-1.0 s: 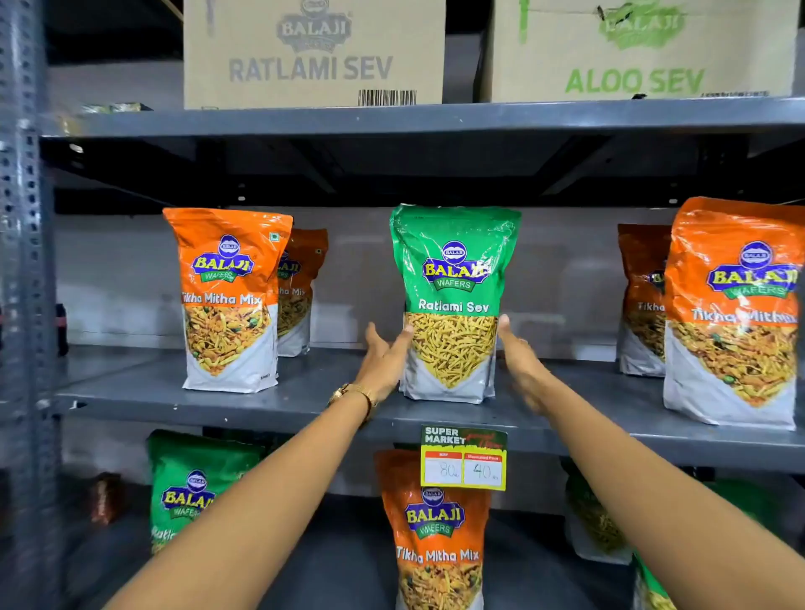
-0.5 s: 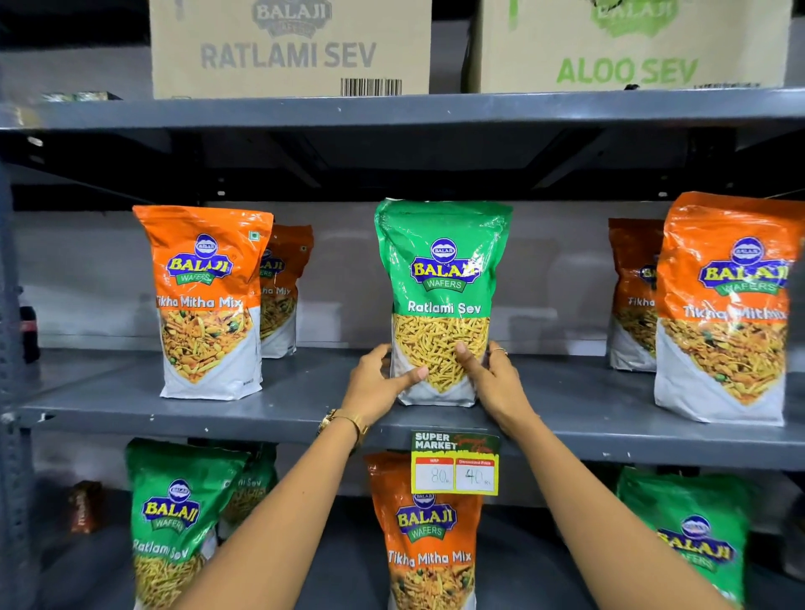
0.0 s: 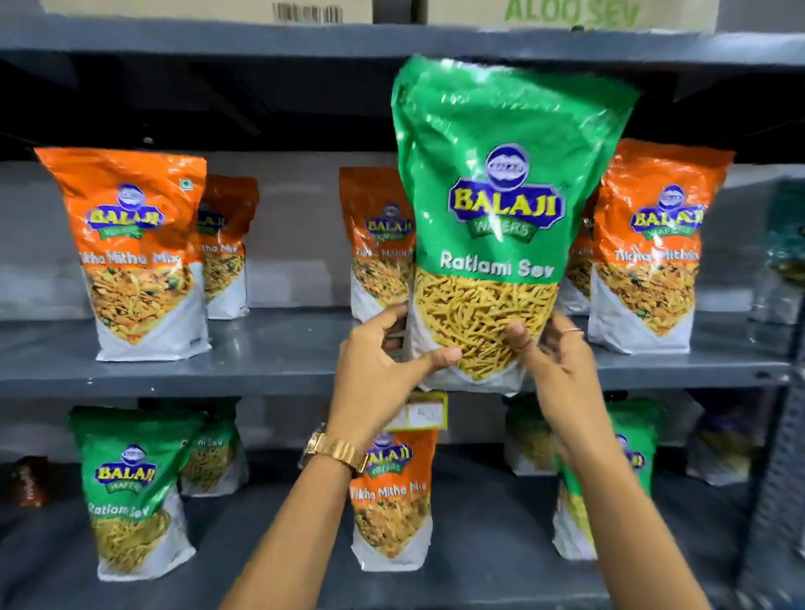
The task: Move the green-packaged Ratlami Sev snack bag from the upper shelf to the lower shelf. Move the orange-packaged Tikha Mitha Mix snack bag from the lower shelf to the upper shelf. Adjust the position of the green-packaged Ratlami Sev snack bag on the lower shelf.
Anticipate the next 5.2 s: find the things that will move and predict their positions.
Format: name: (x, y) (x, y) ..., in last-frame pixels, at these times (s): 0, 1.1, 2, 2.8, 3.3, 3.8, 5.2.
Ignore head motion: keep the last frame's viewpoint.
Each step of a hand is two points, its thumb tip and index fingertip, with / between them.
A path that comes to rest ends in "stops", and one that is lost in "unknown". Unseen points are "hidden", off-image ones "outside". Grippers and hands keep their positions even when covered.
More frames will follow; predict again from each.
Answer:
green Ratlami Sev snack bag: (497, 233) (506, 485) (494, 485) stops
orange Tikha Mitha Mix snack bag: (392, 484) (392, 484) (386, 476) (268, 548) (284, 351) (410, 237) (389, 256)
left hand: (462, 355)/(430, 310) (492, 552)/(462, 513) (391, 539)/(346, 509) outside (248, 458)/(220, 418) (393, 305)/(365, 297) (412, 405)/(398, 379)
right hand: (508, 326)/(505, 307) (512, 540)/(533, 512) (396, 522)/(433, 505) outside/(316, 590) (301, 441)/(344, 421) (417, 293)/(440, 301) (511, 378)/(517, 367)

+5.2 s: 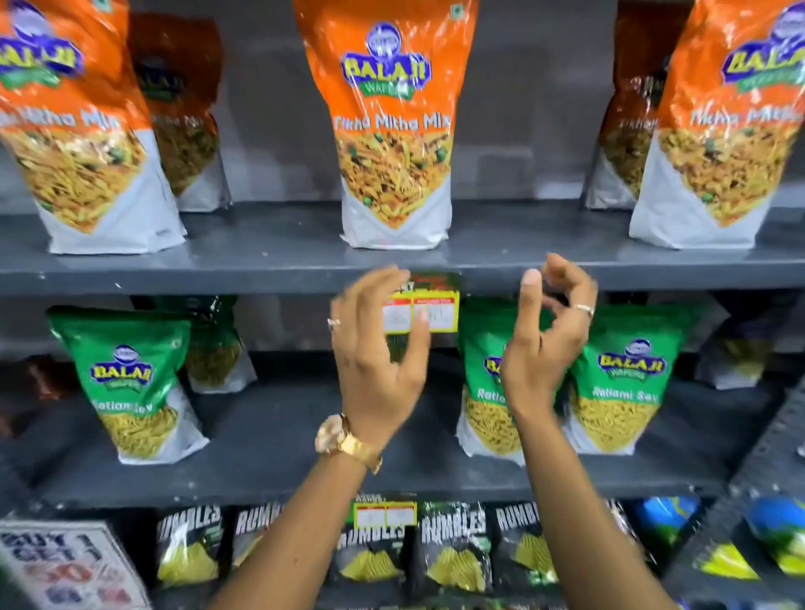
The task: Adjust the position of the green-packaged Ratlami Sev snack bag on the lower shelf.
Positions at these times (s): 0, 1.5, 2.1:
green Ratlami Sev snack bag: (491, 384) (396, 378) (398, 381)
left hand: (419, 306)/(403, 276) (387, 429)/(361, 412) (398, 423)/(365, 412)
right hand: (540, 276)/(548, 263) (402, 428)/(416, 425) (408, 436)/(423, 423)

